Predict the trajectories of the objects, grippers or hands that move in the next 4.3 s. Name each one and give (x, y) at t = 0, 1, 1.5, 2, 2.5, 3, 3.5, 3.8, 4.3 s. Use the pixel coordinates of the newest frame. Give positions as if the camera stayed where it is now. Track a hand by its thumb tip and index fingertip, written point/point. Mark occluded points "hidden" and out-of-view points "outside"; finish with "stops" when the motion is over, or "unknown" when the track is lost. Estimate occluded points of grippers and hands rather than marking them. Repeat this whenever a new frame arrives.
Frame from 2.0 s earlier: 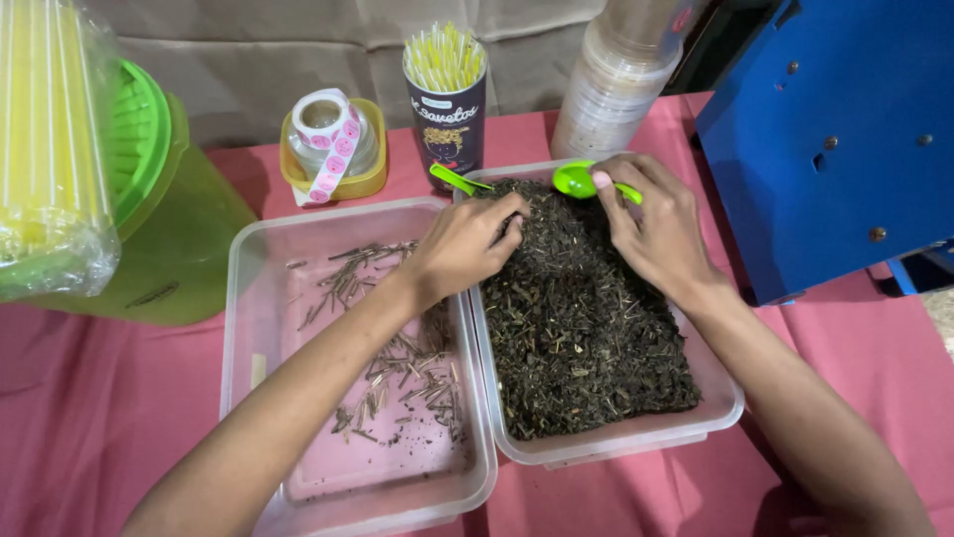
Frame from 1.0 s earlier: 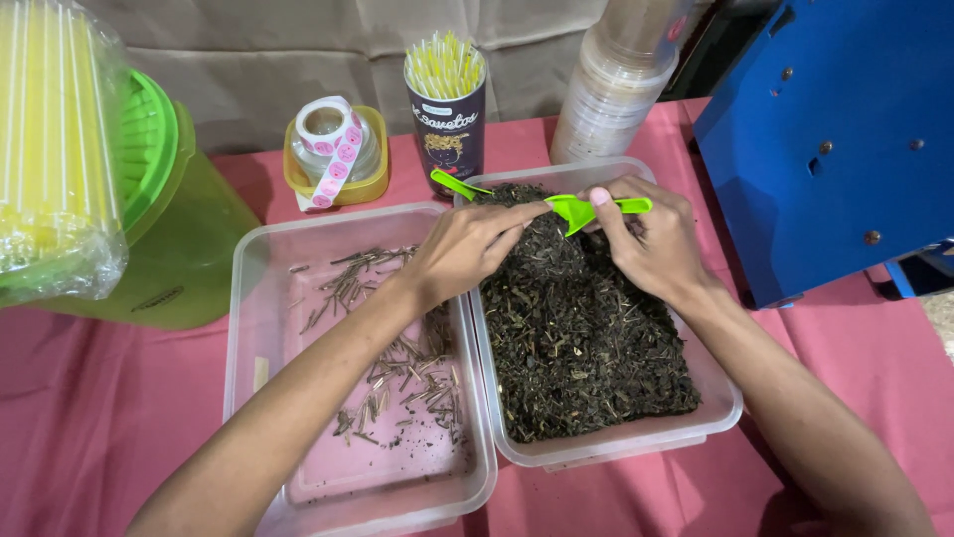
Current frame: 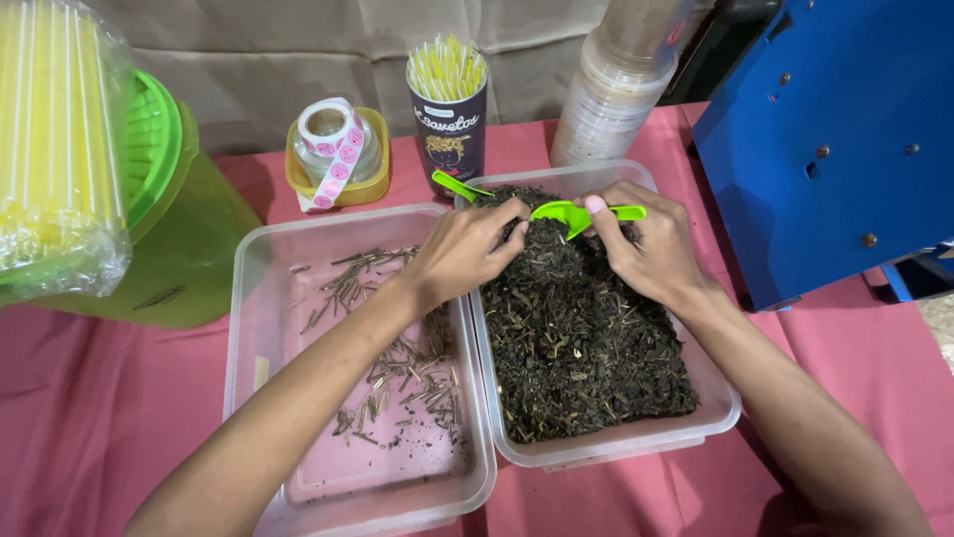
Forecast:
green plastic spoon: (578, 216) (575, 217) (604, 209) stops
right hand: (591, 194)/(583, 214) (586, 198)/(582, 221) (599, 212)/(601, 202) (587, 202)/(594, 211) (584, 205)/(590, 216) stops

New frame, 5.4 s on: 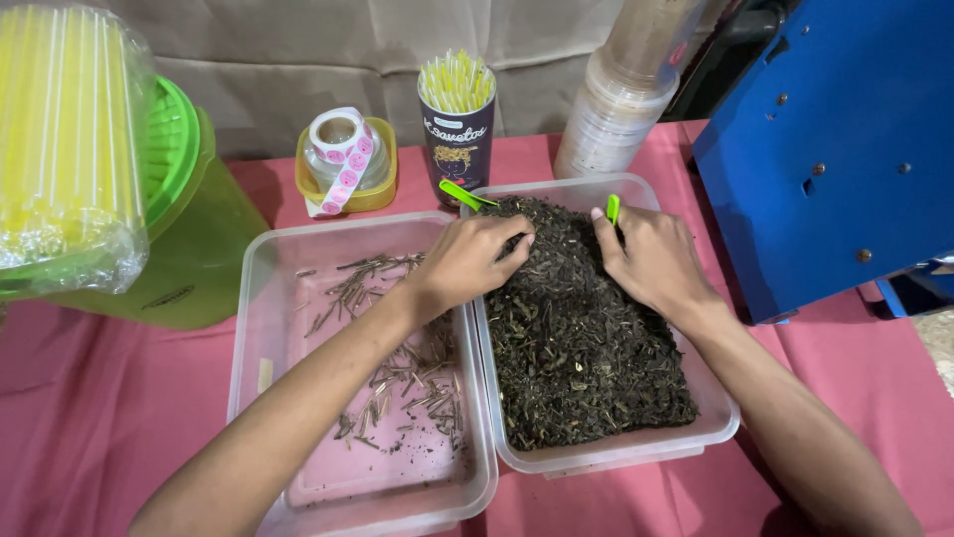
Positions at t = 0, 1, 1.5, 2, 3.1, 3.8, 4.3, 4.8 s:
right hand: (599, 219)/(621, 248) (598, 211)/(612, 238) (594, 215)/(610, 243) (593, 219)/(607, 244) (585, 226)/(601, 253) (592, 215)/(607, 248) stops

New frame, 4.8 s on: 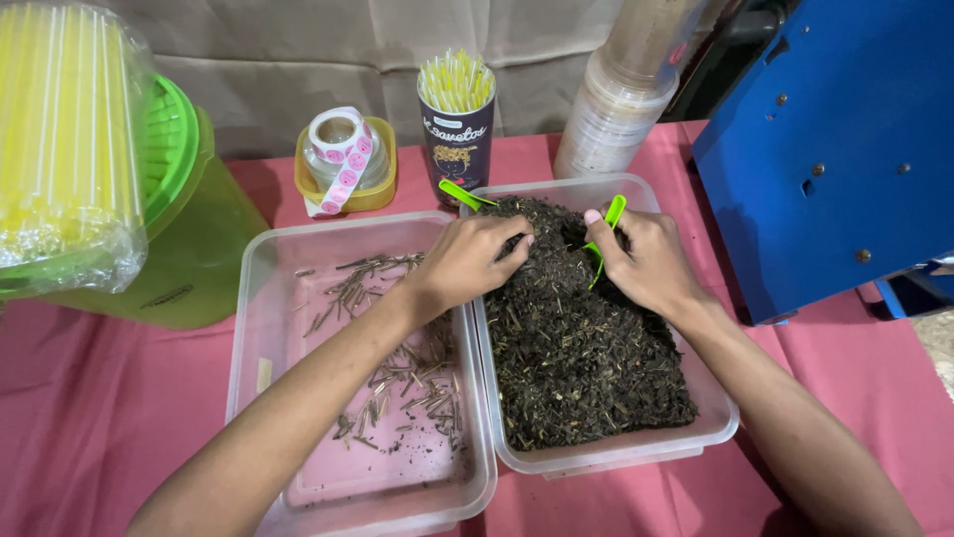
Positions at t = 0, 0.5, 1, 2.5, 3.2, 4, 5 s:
green plastic spoon: (611, 219) (607, 221) (602, 224) (600, 228) stops
right hand: (589, 217)/(610, 251) (586, 220)/(606, 252) (581, 224)/(602, 254) (583, 229)/(602, 258) (580, 232)/(599, 252) stops

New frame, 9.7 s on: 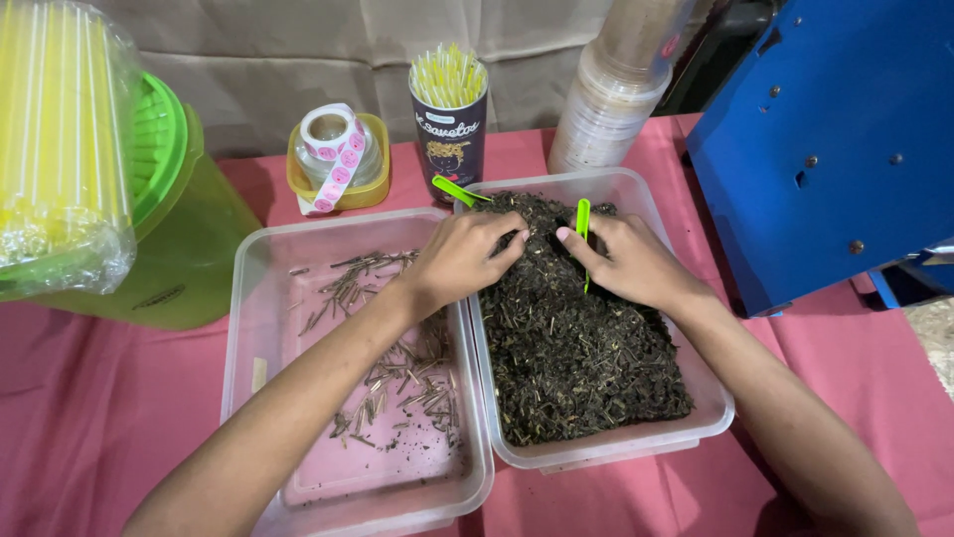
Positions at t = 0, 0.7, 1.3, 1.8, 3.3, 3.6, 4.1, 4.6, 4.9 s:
left hand: (523, 237)/(522, 236) (525, 240)/(522, 238) (521, 241)/(520, 238) (524, 241)/(521, 239) (541, 264)/(527, 243) (526, 249)/(526, 237) stops
right hand: (564, 236)/(576, 250) (570, 224)/(591, 246) (576, 219)/(584, 247) (573, 226)/(589, 241) (576, 223)/(583, 248) (576, 225)/(586, 250) (570, 232)/(584, 257) stops

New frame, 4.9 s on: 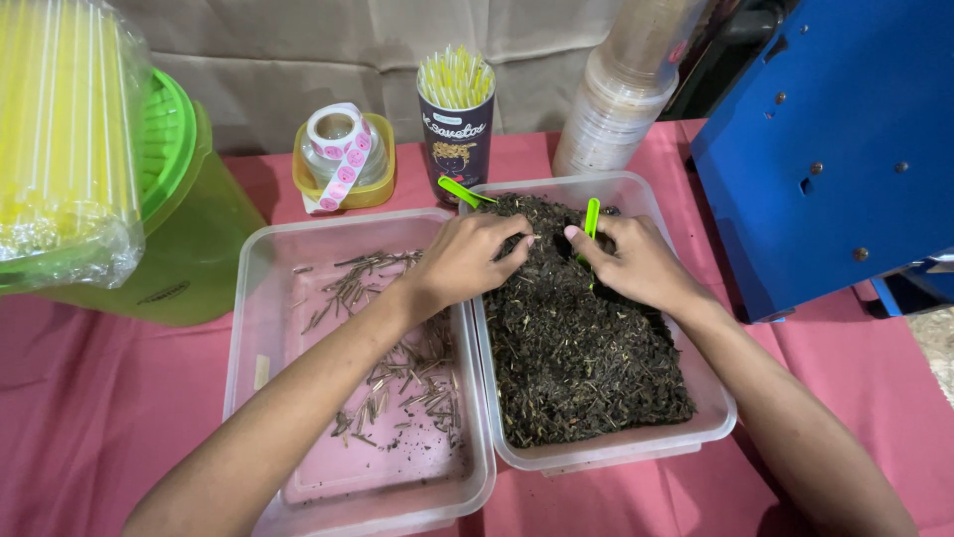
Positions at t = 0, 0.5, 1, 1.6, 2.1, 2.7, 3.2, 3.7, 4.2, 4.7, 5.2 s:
green plastic spoon: (592, 225) (589, 226) (587, 228) (586, 229) (586, 230) (587, 226) (605, 215) (588, 207) (599, 227) (590, 230) (589, 230)
right hand: (572, 238)/(590, 263) (571, 240)/(592, 263) (569, 242)/(587, 263) (571, 245)/(586, 264) (571, 243)/(588, 265) (568, 237)/(581, 247) (581, 218)/(592, 250) (591, 191)/(589, 207) (613, 193)/(616, 217) (605, 199)/(605, 222) (599, 199)/(588, 223)

